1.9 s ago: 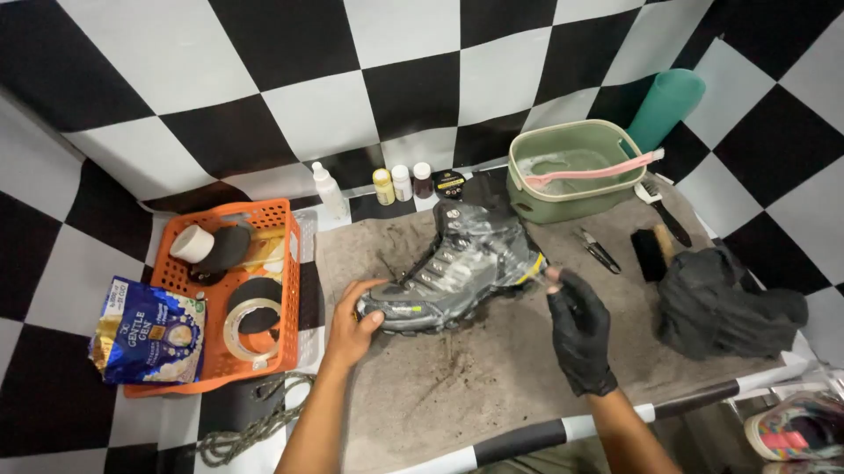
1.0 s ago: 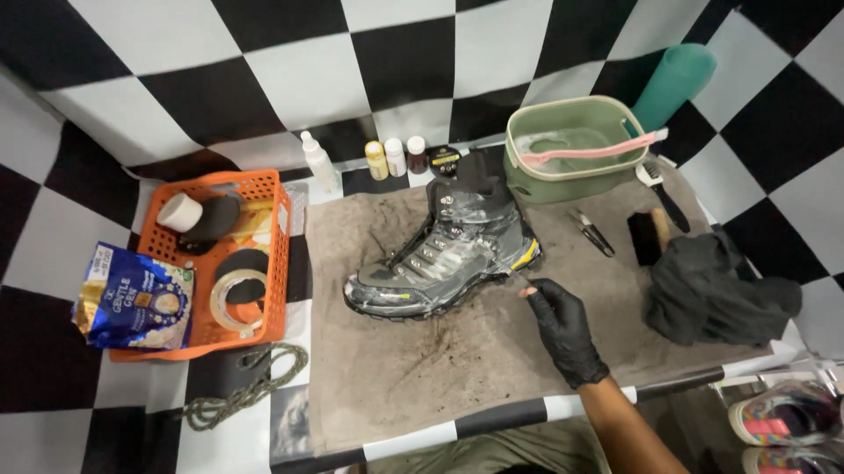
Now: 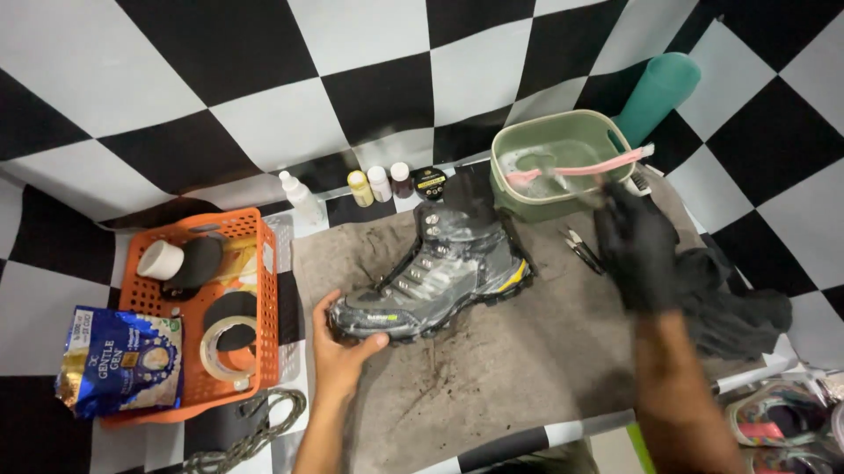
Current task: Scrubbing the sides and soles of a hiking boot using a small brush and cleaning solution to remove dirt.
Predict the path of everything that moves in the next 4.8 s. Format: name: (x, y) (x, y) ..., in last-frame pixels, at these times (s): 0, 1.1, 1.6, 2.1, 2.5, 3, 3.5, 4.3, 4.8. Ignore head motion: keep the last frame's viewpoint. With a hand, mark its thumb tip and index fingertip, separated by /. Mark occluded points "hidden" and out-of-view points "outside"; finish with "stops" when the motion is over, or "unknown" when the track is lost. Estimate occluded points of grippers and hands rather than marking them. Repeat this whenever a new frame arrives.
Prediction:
gray and black hiking boot: (435, 278) (422, 269) (411, 262) (409, 273) (411, 275) (409, 276) (407, 273) stops
small clear toothbrush: (578, 192) (473, 307) (458, 273) (453, 286) (432, 329) (426, 344) (463, 314) (456, 300) (451, 309)
left hand: (386, 338)/(342, 293) (377, 319)/(328, 294) (388, 319)/(325, 290) (406, 343)/(341, 292) (408, 341)/(343, 293) (407, 340)/(342, 294) (389, 334)/(334, 293) (381, 325)/(330, 290) (382, 328)/(331, 290)
right hand: (600, 208)/(594, 193) (505, 318)/(497, 299) (479, 298)/(473, 279) (471, 313)/(464, 296) (464, 336)/(454, 320) (456, 347)/(447, 330) (480, 335)/(472, 315) (474, 315)/(464, 296) (476, 312)/(470, 293)

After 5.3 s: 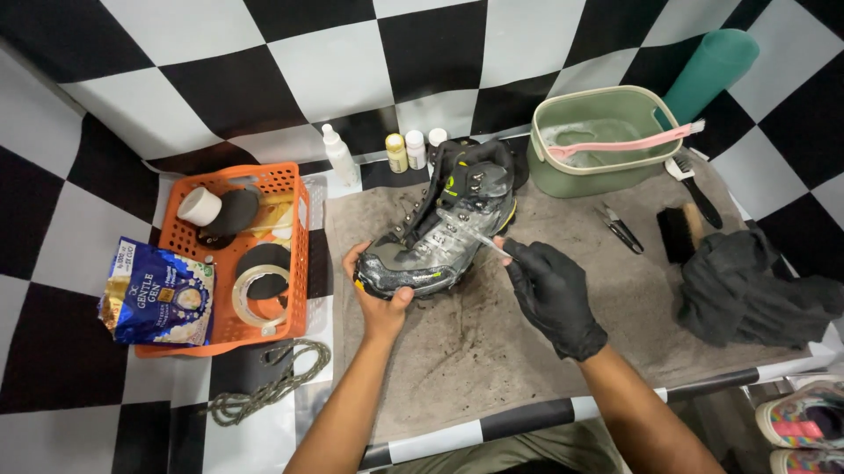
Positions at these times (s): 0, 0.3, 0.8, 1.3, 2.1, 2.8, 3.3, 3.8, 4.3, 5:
gray and black hiking boot: (440, 229) (432, 220) (439, 223) (441, 226) (431, 218) stops
small clear toothbrush: (485, 242) (506, 251) (515, 238) (519, 238) (495, 247) (475, 271) (538, 209) (597, 151) (492, 215) (478, 206)
left hand: (417, 288)/(367, 246) (394, 274)/(357, 245) (405, 283)/(361, 246) (412, 283)/(364, 245) (391, 264)/(355, 243) (380, 258)/(347, 242) (382, 261)/(351, 243) (386, 263)/(353, 245) (388, 261)/(356, 243) (393, 263)/(359, 244)
right hand: (506, 261)/(504, 245) (530, 264)/(528, 247) (526, 244)/(522, 229) (530, 245)/(533, 231) (510, 268)/(505, 252) (500, 277)/(496, 261) (607, 149)/(608, 143) (616, 157)/(612, 159) (510, 226)/(501, 209) (499, 214)/(494, 199)

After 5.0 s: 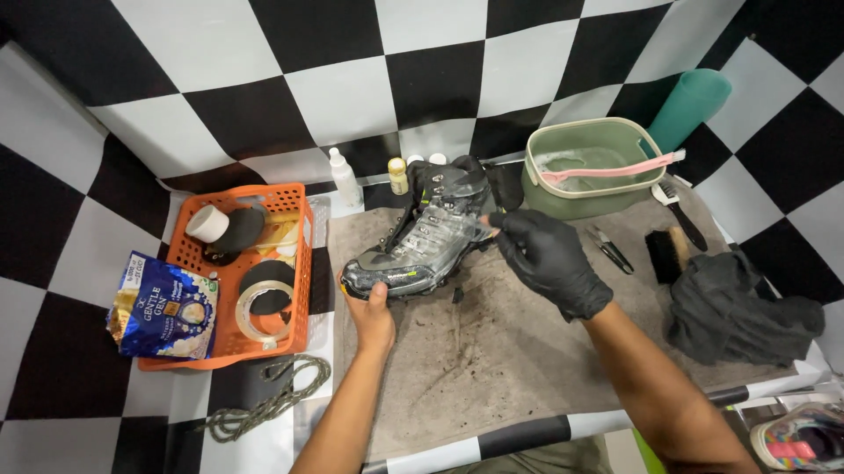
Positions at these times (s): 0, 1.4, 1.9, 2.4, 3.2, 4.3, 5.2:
small clear toothbrush: (475, 224) (485, 229) (469, 271) (465, 284) (492, 264) (483, 279) (479, 278)
left hand: (392, 279)/(360, 260) (382, 274)/(353, 259) stops
right hand: (494, 232)/(490, 218) (504, 241)/(498, 229) (494, 270)/(479, 277) (490, 292)/(480, 303) (509, 277)/(498, 285) (497, 304)/(490, 305) (506, 278)/(495, 290)

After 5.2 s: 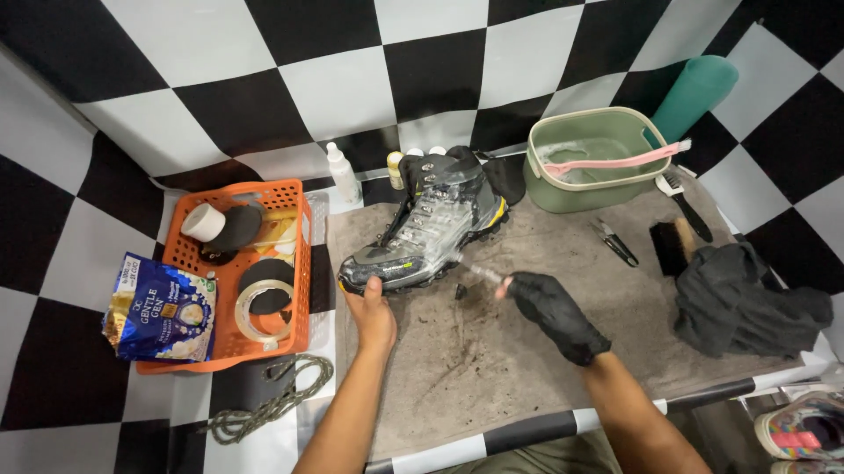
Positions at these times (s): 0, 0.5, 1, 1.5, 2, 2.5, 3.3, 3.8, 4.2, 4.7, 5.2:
gray and black hiking boot: (429, 225) (430, 225) (430, 226) (436, 229) (436, 232) (434, 233) (436, 232) (435, 230) (433, 231) (445, 257) (459, 278)
small clear toothbrush: (483, 273) (502, 247) (489, 246) (478, 265) (506, 256) (507, 264) (564, 211) (602, 176) (545, 203) (549, 240) (553, 292)
left hand: (382, 267)/(352, 255) (385, 268)/(356, 255) (386, 270)/(359, 257) (396, 279)/(362, 258) (399, 279)/(363, 256) (394, 279)/(361, 258) (395, 278)/(364, 257) (392, 279)/(362, 258) (389, 274)/(359, 256) (357, 285)/(357, 265) (360, 276)/(367, 258)
right hand: (510, 272)/(499, 285) (510, 256)/(503, 260) (504, 270)/(495, 272) (496, 266)/(485, 269) (520, 256)/(509, 261) (529, 260)/(518, 268) (591, 154)/(591, 149) (625, 190)/(626, 185) (577, 216)/(572, 205) (574, 263)/(572, 246) (577, 324)/(580, 308)

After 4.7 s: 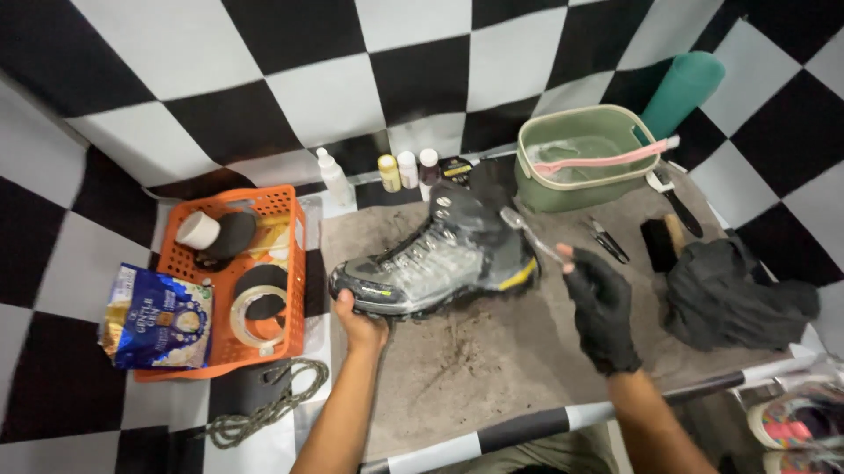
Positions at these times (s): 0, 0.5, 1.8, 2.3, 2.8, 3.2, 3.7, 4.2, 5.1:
gray and black hiking boot: (439, 261) (453, 281) (451, 276) (454, 275) (454, 276) (454, 276) (451, 276) (447, 283) (454, 282)
small clear toothbrush: (538, 242) (544, 294) (545, 313) (564, 286) (579, 309) (579, 304) (556, 314) (546, 276) (588, 168)
left hand: (353, 290)/(352, 270) (354, 282)/(361, 263) (356, 275)/(365, 260) (356, 276)/(367, 262) (357, 273)/(368, 260) (353, 276)/(365, 261) (350, 277)/(365, 260) (344, 286)/(372, 270) (349, 276)/(363, 267)
right hand: (563, 265)/(562, 248) (569, 325)/(571, 309) (574, 307)/(576, 299) (585, 306)/(588, 299) (594, 314)/(595, 305) (587, 313)/(590, 305) (577, 316)/(582, 308) (577, 283)/(572, 273) (604, 174)/(613, 173)

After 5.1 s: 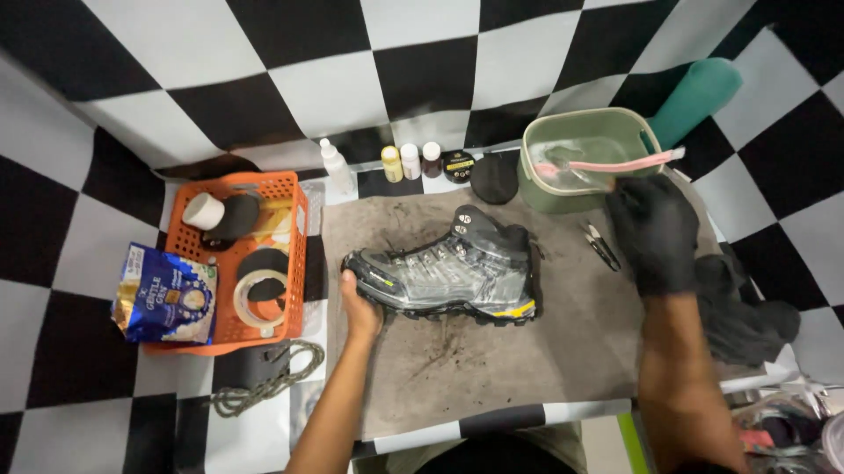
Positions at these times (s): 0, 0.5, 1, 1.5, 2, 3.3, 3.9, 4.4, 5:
small clear toothbrush: (587, 176) (590, 166) (533, 289) (523, 255) (524, 221) (534, 223) (532, 213) (542, 225) (517, 201)
left hand: (347, 263)/(361, 253) (353, 287)/(359, 250) (366, 282)/(353, 252) stops
right hand: (602, 185)/(611, 183) (611, 167)/(609, 174) (549, 297)/(552, 283) (548, 256)/(548, 246) (538, 242)/(535, 226) (560, 224)/(553, 213) (560, 215)/(558, 211) (560, 209)/(560, 204) (547, 198)/(543, 184)

